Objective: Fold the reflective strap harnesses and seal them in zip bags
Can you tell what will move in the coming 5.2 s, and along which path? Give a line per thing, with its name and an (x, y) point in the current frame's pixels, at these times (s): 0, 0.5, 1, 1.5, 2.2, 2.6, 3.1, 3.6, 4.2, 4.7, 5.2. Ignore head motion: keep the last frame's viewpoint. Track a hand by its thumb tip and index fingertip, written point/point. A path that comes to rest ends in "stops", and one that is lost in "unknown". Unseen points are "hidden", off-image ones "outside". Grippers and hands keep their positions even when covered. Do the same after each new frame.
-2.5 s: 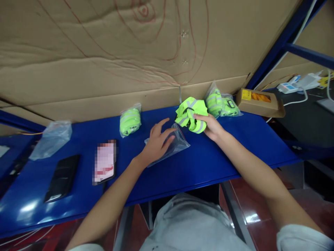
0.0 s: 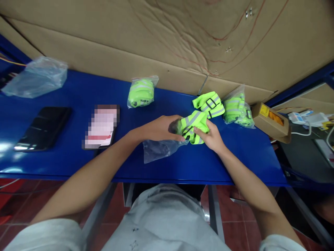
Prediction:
neon green reflective strap harness: (193, 128) (196, 129) (191, 143) (190, 147) (188, 139) (187, 145) (184, 153) (180, 149) (179, 149) (177, 152) (174, 152)
clear zip bag: (164, 144) (165, 142) (164, 153) (164, 159) (162, 155) (165, 159) (159, 169) (156, 166) (161, 163) (160, 162) (163, 157)
left hand: (185, 141)/(186, 124) (187, 137)/(187, 121) (191, 143)/(191, 119) (194, 153)/(198, 127) (193, 142)/(192, 118) (196, 148)/(197, 121) (188, 157)/(196, 132) (188, 153)/(192, 123) (192, 152)/(195, 117) (194, 150)/(194, 111) (194, 140)/(195, 116)
right hand: (193, 129)/(192, 120) (193, 129)/(191, 121) (190, 135)/(186, 130) (187, 148)/(187, 139) (192, 138)/(187, 125) (188, 141)/(183, 135) (186, 144)/(186, 147) (186, 141)/(184, 138) (183, 139)/(183, 134) (189, 143)/(186, 134) (185, 137)/(183, 133)

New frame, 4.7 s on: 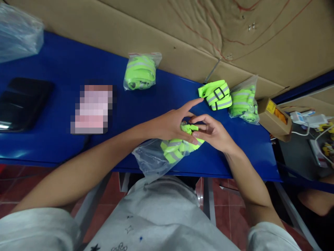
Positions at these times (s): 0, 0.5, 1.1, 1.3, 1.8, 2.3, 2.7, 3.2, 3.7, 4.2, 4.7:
neon green reflective strap harness: (181, 144) (177, 144) (171, 139) (172, 137) (171, 135) (176, 127) (175, 143) (191, 137) (189, 140) (190, 135) (184, 130)
clear zip bag: (162, 154) (166, 149) (165, 142) (164, 142) (166, 138) (172, 131) (173, 145) (190, 137) (188, 140) (190, 133) (183, 128)
left hand: (200, 144)/(202, 100) (200, 134)/(202, 107) (200, 115)/(195, 110) (191, 126)/(193, 113) (190, 130)/(194, 108) (193, 117)/(191, 103) (187, 133)/(192, 127) (191, 115)/(182, 118) (195, 115)/(191, 110) (192, 104)/(194, 108) (187, 96)/(190, 105)
right hand: (194, 136)/(191, 126) (191, 129)/(188, 125) (184, 131)/(187, 128) (188, 128)/(191, 123) (187, 128)/(188, 127) (192, 126)/(192, 122) (199, 123)/(199, 122) (213, 111)/(206, 112) (204, 123)/(207, 122) (214, 117)/(216, 114) (205, 115)/(208, 119)

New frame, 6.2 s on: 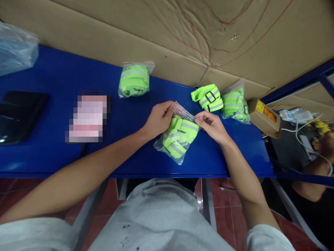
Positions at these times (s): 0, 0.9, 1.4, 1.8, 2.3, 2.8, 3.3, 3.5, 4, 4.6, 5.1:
neon green reflective strap harness: (180, 137) (175, 142) (176, 146) (175, 141) (185, 125) (167, 88) stops
clear zip bag: (178, 135) (174, 142) (174, 146) (174, 141) (186, 123) (167, 87) stops
neon green reflective strap harness: (208, 98) (208, 98) (208, 98) (208, 98) (208, 98) (205, 98) (201, 102) (190, 111) (181, 137) (179, 136) (178, 131)
left hand: (179, 104)/(182, 113) (187, 116)/(185, 118) (188, 119)/(186, 123) (188, 111)/(187, 118) (184, 146)/(192, 131) (183, 113)/(191, 102) (202, 107)/(200, 101) (180, 114)/(182, 113) (174, 146)/(173, 120) (179, 111)/(183, 120) (187, 153)/(210, 140)
right hand: (194, 119)/(195, 121) (190, 124)/(191, 126) (187, 124)/(189, 127) (190, 122)/(190, 124) (208, 109)/(201, 111) (202, 109)/(218, 95) (199, 113)/(208, 97) (198, 117)/(198, 105) (191, 133)/(191, 116) (195, 129)/(193, 113) (196, 142)/(193, 124)

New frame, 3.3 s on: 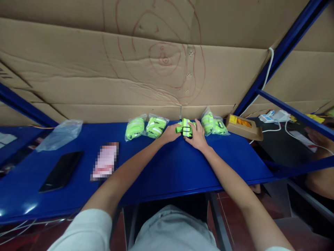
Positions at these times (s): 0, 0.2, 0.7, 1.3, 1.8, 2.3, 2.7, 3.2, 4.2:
neon green reflective strap harness: (185, 128) (177, 137) (169, 158) (168, 158) (166, 154) (168, 161) (163, 160) (160, 173) (159, 175)
left hand: (185, 132)/(183, 128) (167, 141)/(170, 141) (162, 164)/(160, 147) (164, 139)/(171, 145) (171, 167)/(183, 153) (170, 168)/(176, 156) (171, 166)/(170, 153) (188, 153)/(195, 150) (184, 158)/(186, 152)
right hand: (185, 137)/(188, 124) (181, 140)/(180, 132) (174, 152)/(172, 140) (174, 149)/(172, 138) (181, 159)/(176, 145) (200, 169)/(195, 160) (197, 164)/(195, 160) (197, 160)/(197, 152) (188, 158)/(191, 144)

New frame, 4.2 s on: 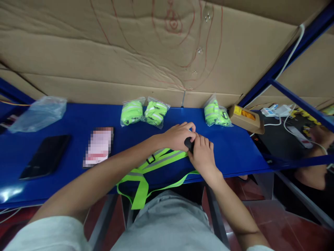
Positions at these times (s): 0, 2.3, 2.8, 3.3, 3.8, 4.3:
neon green reflective strap harness: (159, 164) (153, 152) (145, 152) (140, 158) (172, 166) (175, 164)
left hand: (187, 148)/(190, 142) (94, 138)/(74, 135) (72, 144)/(41, 124) (32, 135)/(25, 146) (161, 162)/(181, 142) (165, 154)/(179, 134)
right hand: (190, 148)/(194, 134) (217, 157)/(208, 144) (184, 175)/(171, 171) (205, 188)/(187, 180) (203, 166)/(190, 150) (199, 160)/(187, 143)

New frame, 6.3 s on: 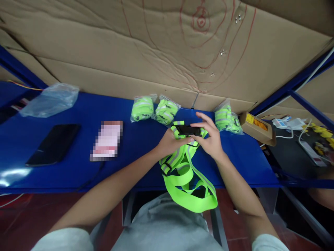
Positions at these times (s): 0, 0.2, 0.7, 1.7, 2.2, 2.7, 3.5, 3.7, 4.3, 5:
neon green reflective strap harness: (186, 165) (185, 160) (186, 154) (185, 158) (179, 169) (189, 163) (186, 159) (184, 160) (188, 156) (192, 160)
left hand: (194, 139)/(192, 130) (199, 136)/(196, 127) (203, 132)/(201, 130) (198, 161)/(201, 157) (197, 160)/(197, 158) (198, 166)/(201, 160) (193, 160)/(196, 157) (192, 159)/(195, 157) (193, 170)/(192, 167) (190, 186)/(197, 177)
right hand: (190, 135)/(191, 125) (196, 125)/(190, 114) (202, 102)/(200, 100) (189, 129)/(191, 135) (185, 141)/(180, 132) (188, 137)/(188, 133) (189, 128)/(185, 127) (183, 142)/(179, 131) (192, 136)/(191, 140) (195, 133)/(190, 133)

